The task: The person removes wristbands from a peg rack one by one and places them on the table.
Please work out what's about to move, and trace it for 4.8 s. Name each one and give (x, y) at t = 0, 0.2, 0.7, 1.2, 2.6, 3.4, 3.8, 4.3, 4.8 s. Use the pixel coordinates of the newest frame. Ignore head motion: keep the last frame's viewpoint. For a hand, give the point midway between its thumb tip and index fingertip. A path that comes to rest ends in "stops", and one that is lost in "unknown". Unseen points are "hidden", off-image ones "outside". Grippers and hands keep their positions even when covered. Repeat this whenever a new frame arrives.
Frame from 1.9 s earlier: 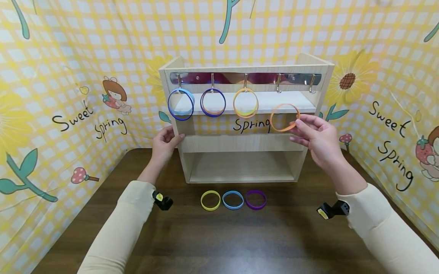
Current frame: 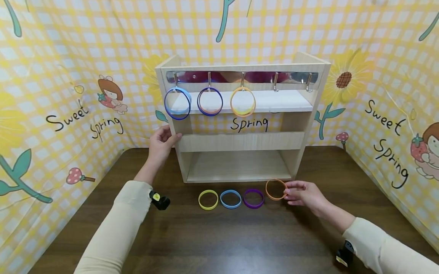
right hand: (276, 187) (276, 190) (276, 194) (276, 195) (273, 178) (259, 140) (253, 120) (247, 111) (244, 109)

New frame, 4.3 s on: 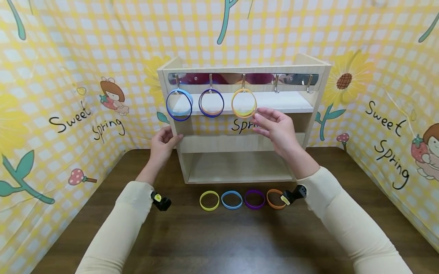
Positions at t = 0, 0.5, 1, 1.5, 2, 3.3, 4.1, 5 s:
orange wristband: (244, 104) (243, 103) (243, 103) (245, 102) (252, 116) (292, 168) (304, 187) (301, 196)
right hand: (248, 112) (245, 110) (246, 108) (249, 104) (258, 113) (295, 164) (303, 184) (300, 193)

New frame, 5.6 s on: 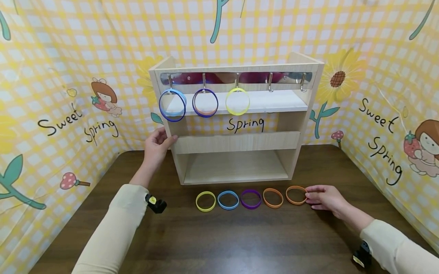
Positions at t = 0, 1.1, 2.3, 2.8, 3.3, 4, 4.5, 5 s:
yellow wristband: (237, 101) (237, 101) (237, 101) (237, 101) (237, 101) (236, 102) (238, 98) (237, 118)
right hand: (296, 192) (298, 184) (256, 134) (247, 114) (239, 110) (238, 107) (241, 102) (240, 119)

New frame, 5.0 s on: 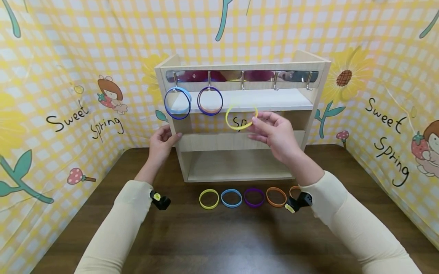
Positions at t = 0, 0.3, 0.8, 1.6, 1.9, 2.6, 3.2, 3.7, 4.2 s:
yellow wristband: (241, 116) (230, 150) (213, 192) (205, 216) (206, 220) (206, 222) stops
right hand: (245, 118) (234, 149) (216, 187) (208, 209) (207, 212) (206, 216) (206, 216) (207, 205) (204, 176)

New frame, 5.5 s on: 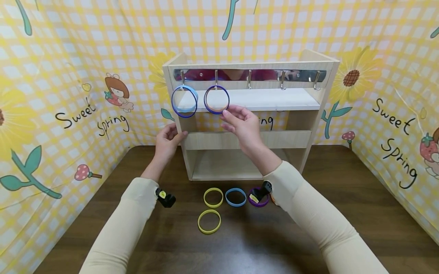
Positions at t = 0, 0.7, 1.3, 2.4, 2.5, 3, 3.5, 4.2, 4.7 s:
dark blue wristband: (217, 100) (216, 99) (216, 101) (228, 166) (229, 170) (232, 192) (232, 210) (233, 219) (232, 220)
right hand: (218, 109) (218, 105) (220, 107) (232, 162) (233, 166) (233, 187) (234, 202) (234, 210) (233, 211)

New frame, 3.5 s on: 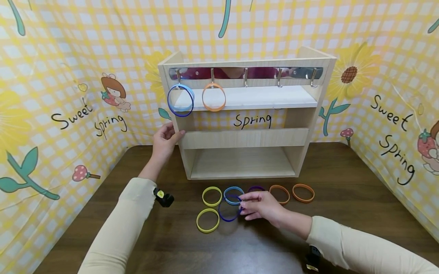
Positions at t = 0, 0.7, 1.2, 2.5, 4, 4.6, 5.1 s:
dark blue wristband: (230, 209) (231, 218) stops
right hand: (233, 200) (232, 209) (231, 210) (228, 184) (214, 106) (213, 106) (216, 100)

